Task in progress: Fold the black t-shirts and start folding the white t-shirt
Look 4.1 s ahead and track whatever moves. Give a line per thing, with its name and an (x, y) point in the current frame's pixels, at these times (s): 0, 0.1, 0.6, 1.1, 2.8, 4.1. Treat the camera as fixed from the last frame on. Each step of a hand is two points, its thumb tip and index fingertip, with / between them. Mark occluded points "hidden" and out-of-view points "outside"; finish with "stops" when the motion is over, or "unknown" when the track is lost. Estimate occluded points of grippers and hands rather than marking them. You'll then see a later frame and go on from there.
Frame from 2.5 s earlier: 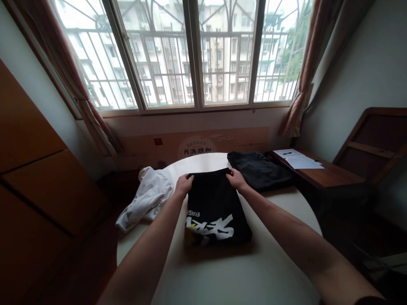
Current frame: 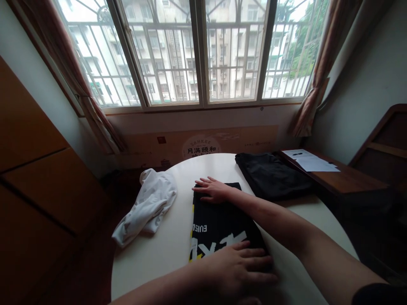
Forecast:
black t-shirt with white and yellow print: (224, 225) (224, 225) (223, 229) (223, 229) (269, 176) (273, 177)
left hand: (265, 301)/(277, 279) (254, 273)/(260, 261) (202, 200)/(194, 197) (198, 193)/(195, 189) (248, 164)/(243, 152) (228, 219)/(222, 222)
right hand: (203, 198)/(194, 188) (214, 186)/(207, 175) (236, 201)/(244, 200) (234, 195)/(233, 188) (275, 161)/(267, 146) (239, 194)/(234, 187)

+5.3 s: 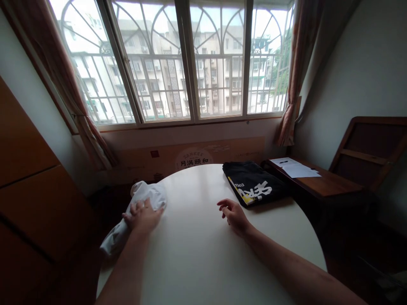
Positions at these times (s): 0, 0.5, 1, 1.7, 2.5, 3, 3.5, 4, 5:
white t-shirt: (135, 213) (176, 209) (204, 234) (200, 228) (204, 228) (201, 227) (192, 213) (197, 221) (195, 203)
left hand: (162, 206)/(149, 199) (174, 194)/(175, 195) (181, 197)/(188, 203) (160, 198)/(158, 189) (204, 209)/(204, 216) (208, 219)/(210, 209) unknown
right hand: (223, 209)/(217, 206) (217, 209)/(220, 196) (227, 198)/(226, 199) (228, 212)/(227, 194) (230, 196)/(230, 194) (216, 215)/(216, 202) (240, 199)/(248, 201) (248, 190)/(249, 188) (255, 164)/(252, 165)

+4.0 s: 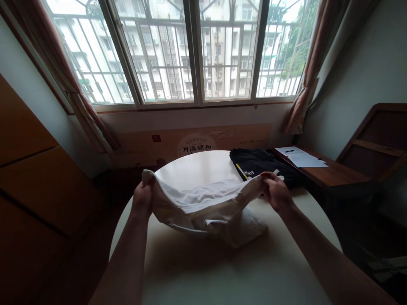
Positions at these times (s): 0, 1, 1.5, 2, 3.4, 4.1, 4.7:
white t-shirt: (205, 208) (204, 190) (213, 215) (221, 235) (219, 230) (216, 214) (213, 203)
left hand: (156, 174)/(157, 180) (122, 155)/(128, 153) unknown
right hand: (262, 177)/(261, 175) (276, 149)/(269, 150) unknown

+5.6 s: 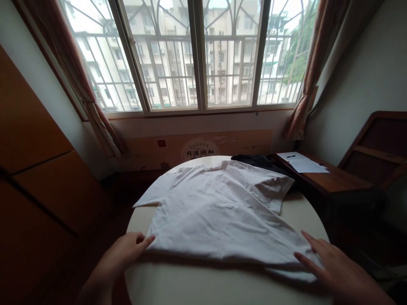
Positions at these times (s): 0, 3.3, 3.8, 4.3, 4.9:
white t-shirt: (216, 213) (226, 222) (225, 218) (218, 209) (214, 211)
left hand: (153, 234)/(144, 249) (198, 193)/(195, 186) (202, 185)/(198, 178) (205, 179)/(199, 173) (202, 174)/(196, 169)

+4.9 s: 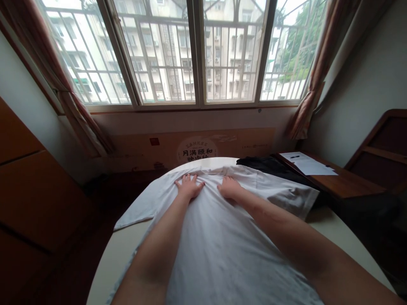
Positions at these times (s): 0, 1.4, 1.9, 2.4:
white t-shirt: (219, 229) (226, 257) (221, 242) (223, 234)
left hand: (204, 181)/(196, 175) outside unknown
right hand: (217, 186)/(223, 180) (289, 170)/(293, 170) (287, 145)/(286, 144) (277, 154)/(273, 156)

